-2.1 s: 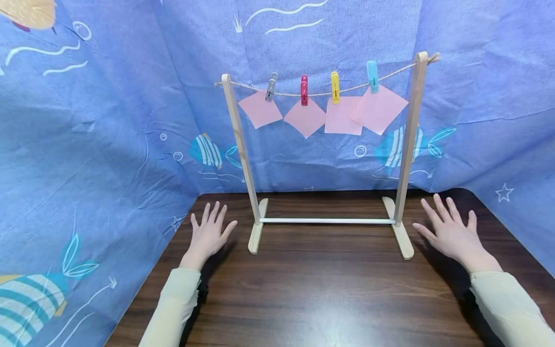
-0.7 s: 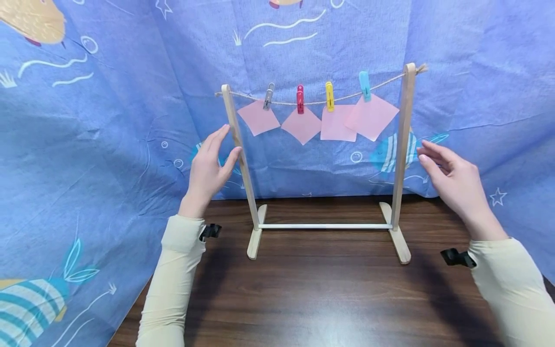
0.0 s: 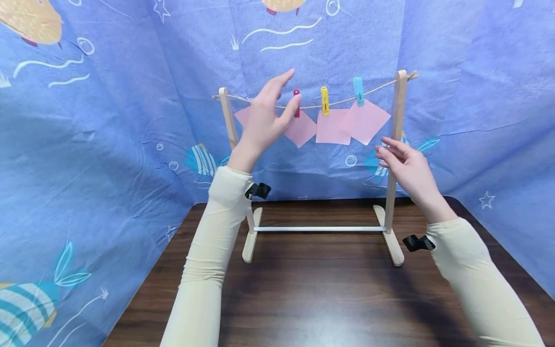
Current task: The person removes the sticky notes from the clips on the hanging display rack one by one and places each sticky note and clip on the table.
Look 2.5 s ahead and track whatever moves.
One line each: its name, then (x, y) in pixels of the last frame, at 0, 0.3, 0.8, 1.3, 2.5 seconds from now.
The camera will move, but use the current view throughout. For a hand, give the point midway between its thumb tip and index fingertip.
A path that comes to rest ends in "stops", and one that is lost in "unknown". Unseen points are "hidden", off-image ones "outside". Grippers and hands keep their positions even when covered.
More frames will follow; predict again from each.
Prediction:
left hand: (298, 82) (339, 72) (376, 67) (372, 76) (372, 80)
right hand: (384, 143) (380, 137) (374, 134) (368, 138) (371, 138)

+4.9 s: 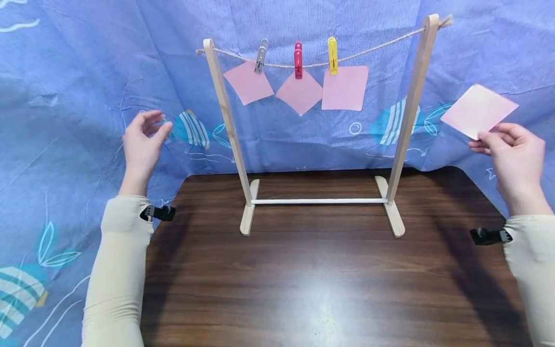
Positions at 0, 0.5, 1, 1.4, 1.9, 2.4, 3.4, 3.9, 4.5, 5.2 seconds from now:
light blue clothespin: hidden (188, 170) (200, 192) (207, 202) (217, 201) (228, 200) stops
pink sticky note: (479, 113) (446, 149) (434, 172) (418, 190) (410, 199) (407, 203) (410, 204) (411, 206) (414, 210) (414, 210)
left hand: (164, 115) (186, 160) (199, 183) (209, 193) (217, 194) (229, 195) (232, 194) (224, 198) (221, 202) (205, 164)
right hand: (486, 130) (456, 163) (441, 183) (430, 197) (423, 206) (417, 210) (417, 213) (424, 216) (425, 216) (453, 165)

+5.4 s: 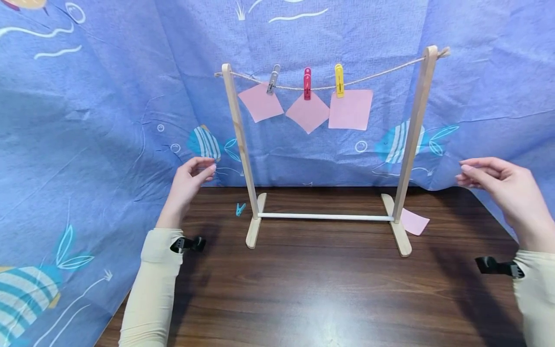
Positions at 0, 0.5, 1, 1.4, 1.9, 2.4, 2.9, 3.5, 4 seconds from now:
left hand: (213, 164) (230, 156) (267, 134) (294, 113) (325, 90) (339, 70) (343, 69) (345, 71) (346, 72)
right hand: (464, 168) (448, 157) (410, 142) (376, 130) (363, 128) (366, 124) (366, 125) (368, 126) (371, 125)

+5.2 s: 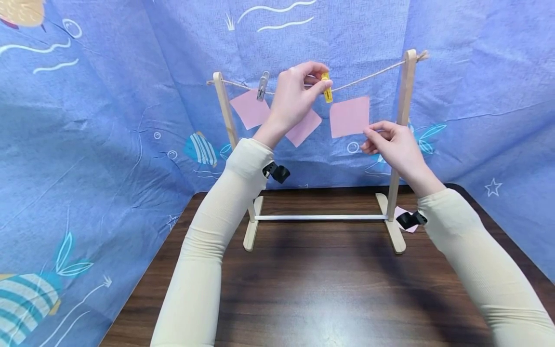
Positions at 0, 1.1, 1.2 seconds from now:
yellow clothespin: (327, 88) (322, 78) (320, 77)
left hand: (332, 74) (325, 65) (323, 64)

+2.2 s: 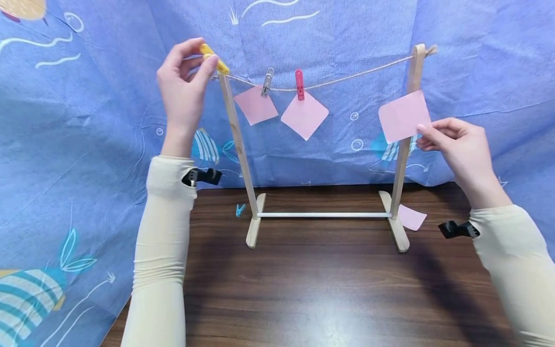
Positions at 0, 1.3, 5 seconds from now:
yellow clothespin: (215, 60) (202, 175) (219, 209)
pink sticky note: (405, 117) (460, 164) (457, 217)
left hand: (210, 47) (202, 173) (211, 210)
right hand: (425, 128) (485, 174) unknown

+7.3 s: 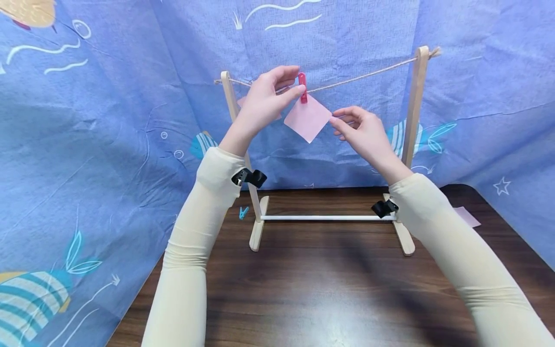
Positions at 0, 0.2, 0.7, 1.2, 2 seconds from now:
right hand: (332, 116) (330, 116) (334, 108) (338, 100) (341, 103)

